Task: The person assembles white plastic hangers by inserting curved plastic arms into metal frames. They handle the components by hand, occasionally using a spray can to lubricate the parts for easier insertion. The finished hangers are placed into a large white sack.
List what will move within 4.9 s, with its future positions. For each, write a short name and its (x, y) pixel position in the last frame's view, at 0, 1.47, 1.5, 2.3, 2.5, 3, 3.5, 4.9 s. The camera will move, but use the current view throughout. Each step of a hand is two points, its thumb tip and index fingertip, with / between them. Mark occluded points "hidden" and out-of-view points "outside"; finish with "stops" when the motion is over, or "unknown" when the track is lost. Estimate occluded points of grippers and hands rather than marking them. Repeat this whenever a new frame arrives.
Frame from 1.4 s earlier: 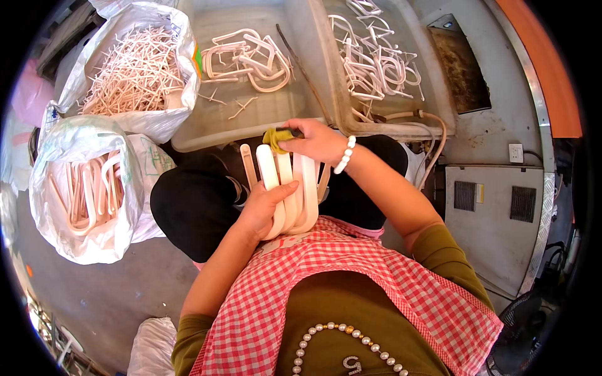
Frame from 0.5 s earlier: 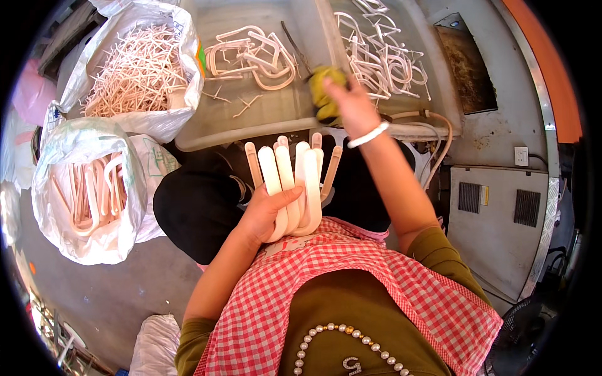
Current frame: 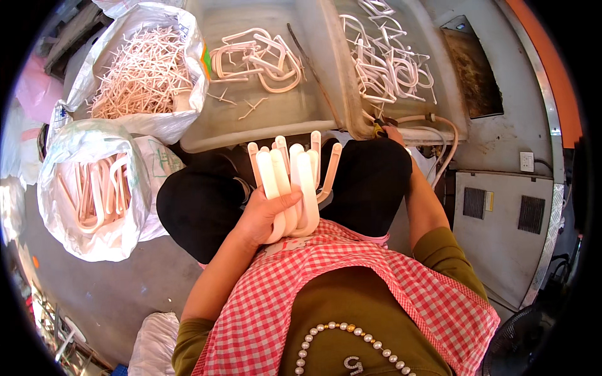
bunch of pale pink plastic hooks: (292, 186) (277, 185) (272, 180) (275, 165) (264, 160) (263, 174) (273, 175) (152, 131)
left hand: (296, 193)/(297, 179) (277, 195)/(279, 179) (274, 194)/(277, 178) (199, 154)/(247, 157) (211, 161)/(251, 162) (196, 179)/(275, 168) (171, 187)/(264, 174) (204, 132)/(193, 103)
right hand: (376, 137)/(380, 126) (289, 187)/(279, 172) (292, 181)/(283, 169) (299, 179)/(291, 181) (279, 173)/(268, 174) (259, 181)/(245, 171) (270, 185)/(269, 178) (353, 128)/(352, 104)

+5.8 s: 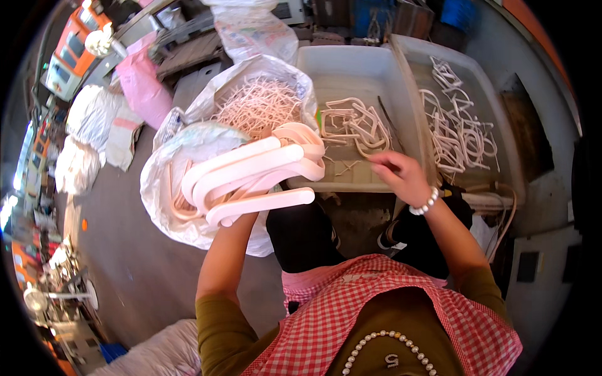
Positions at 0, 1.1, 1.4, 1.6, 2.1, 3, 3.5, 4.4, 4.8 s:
bunch of pale pink plastic hooks: (252, 172) (228, 167) (141, 146) (170, 178) (217, 180) (241, 192) (240, 191) (234, 185) (234, 185)
white woven sack with green print: (193, 193) (193, 193) (193, 193) (193, 193) (198, 180) (215, 192) (211, 192) (216, 196) (213, 198)
left hand: (280, 158)/(268, 135) (250, 148)/(237, 130) (195, 153)/(193, 144) (215, 194)/(214, 186) (240, 187)/(250, 183) (264, 212)/(276, 204) (287, 198)/(287, 189) (259, 224)/(243, 209) (321, 187)/(313, 150)
right hand: (375, 170)/(371, 160) (333, 144)/(328, 137) (317, 151)/(313, 148) (280, 174)/(285, 161) (268, 178)/(270, 178) (281, 167)/(288, 172) (275, 160)/(276, 155) (338, 167)/(339, 167) (368, 163)/(371, 159)

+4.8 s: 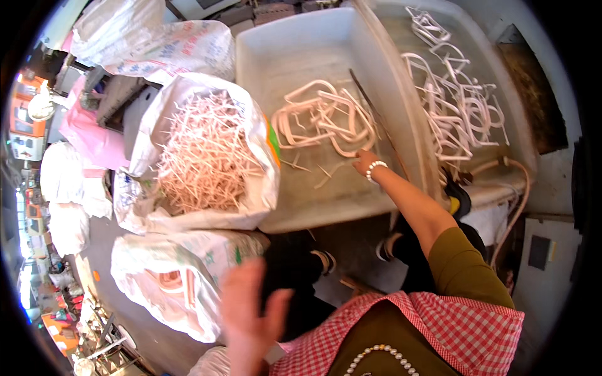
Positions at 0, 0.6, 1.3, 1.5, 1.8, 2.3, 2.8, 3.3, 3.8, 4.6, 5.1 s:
bunch of pale pink plastic hooks: (315, 115) (321, 109) (316, 140) (316, 154) (335, 127) (323, 141) (320, 152) (300, 152) (298, 136) (311, 135) (306, 156)
left hand: (280, 293)/(256, 264) (359, 235)/(361, 208) (304, 159)/(275, 159) (300, 144)/(309, 143) (336, 154)/(322, 134) (360, 176)/(346, 158) (221, 150)/(230, 150) (177, 183)/(184, 180) (242, 158)/(243, 151) (293, 145)/(318, 140) (245, 145)/(254, 146)
right hand: (354, 163)/(357, 155) (315, 139)/(310, 129) (360, 163)/(349, 152) (367, 178)/(357, 163) (377, 128)/(369, 118) (338, 155)/(343, 140) (421, 114)/(414, 108) (448, 113)/(440, 109) (351, 178)/(355, 162) (322, 151)/(327, 133) (387, 180)/(377, 172)

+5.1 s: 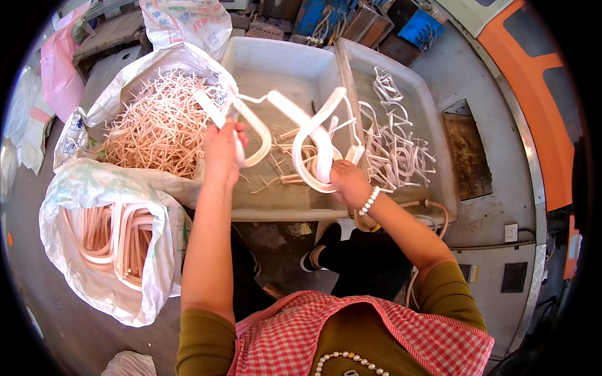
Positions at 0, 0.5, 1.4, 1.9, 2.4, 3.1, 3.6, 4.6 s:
bunch of pale pink plastic hooks: (287, 136) (306, 145) (287, 157) (301, 163) (299, 161) (294, 173) (302, 178) (270, 163)
left hand: (229, 119)/(235, 123) (274, 145)/(274, 144) (291, 137)/(296, 141) (312, 165)/(309, 162) (282, 131)/(296, 142) (307, 164)/(309, 156) (308, 206)/(316, 187) (283, 150)/(279, 136)
right hand: (331, 184)/(325, 174) (335, 134)/(338, 126) (296, 199)/(290, 190) (330, 136)/(310, 144) (305, 201)/(305, 186) (301, 233)/(295, 213) (315, 178)/(313, 157) (368, 140)/(371, 145)

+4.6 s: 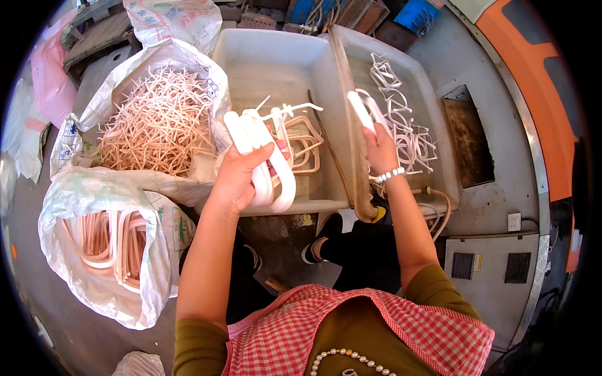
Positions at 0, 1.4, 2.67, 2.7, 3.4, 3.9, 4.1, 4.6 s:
bunch of pale pink plastic hooks: (262, 158) (273, 159) (257, 148) (259, 150) (255, 162) (230, 156) (237, 152) (250, 160)
pale pink plastic hook: (303, 134) (303, 134) (303, 134) (303, 134) (303, 134) (303, 134) (299, 100) (305, 122)
thin branched plastic sprue: hidden hidden hidden hidden (279, 140) (279, 140) (279, 140) (277, 100)
left hand: (273, 144)/(270, 129) (264, 133)/(270, 137) (303, 194)/(302, 177) (304, 197)/(303, 180) (267, 136)/(267, 135) (242, 142)/(236, 144) (254, 147)/(242, 143) (273, 146)/(264, 140)
right hand: (365, 129)/(368, 133) (309, 177)/(306, 171) (311, 121)/(289, 136) (307, 118)/(284, 133) (331, 34)/(344, 5) (306, 154)/(303, 145) (307, 158)/(305, 153) (299, 118)/(298, 125)

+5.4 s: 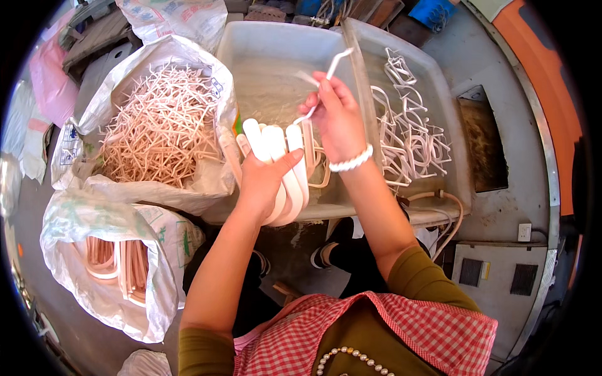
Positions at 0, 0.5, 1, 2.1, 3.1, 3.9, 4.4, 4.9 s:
bunch of pale pink plastic hooks: (271, 171) (265, 178) (263, 159) (253, 161) (249, 156) (239, 148) (274, 176) (292, 175)
pale pink plastic hook: (297, 169) (229, 156) hidden hidden hidden hidden hidden hidden
thin branched plastic sprue: (322, 85) (309, 101) (249, 186) (346, 175) (402, 160) hidden hidden hidden
pale pink plastic hook: (320, 167) (320, 167) (320, 167) (320, 167) (320, 167) (307, 167) (312, 155) (322, 149)
left hand: (300, 154)/(293, 141) (292, 158)/(287, 146) (289, 170)/(284, 154) (299, 173)/(285, 150) (292, 154)/(274, 137) (254, 139)/(237, 128) (294, 153)/(287, 145) (305, 159)/(301, 144)
right hand: (320, 90)/(309, 84) (289, 126)/(291, 112) (272, 170)/(270, 165) (331, 167)/(332, 181) (373, 178)/(345, 171) (299, 195)/(300, 191) (311, 154)/(303, 150) (312, 156)/(304, 139)

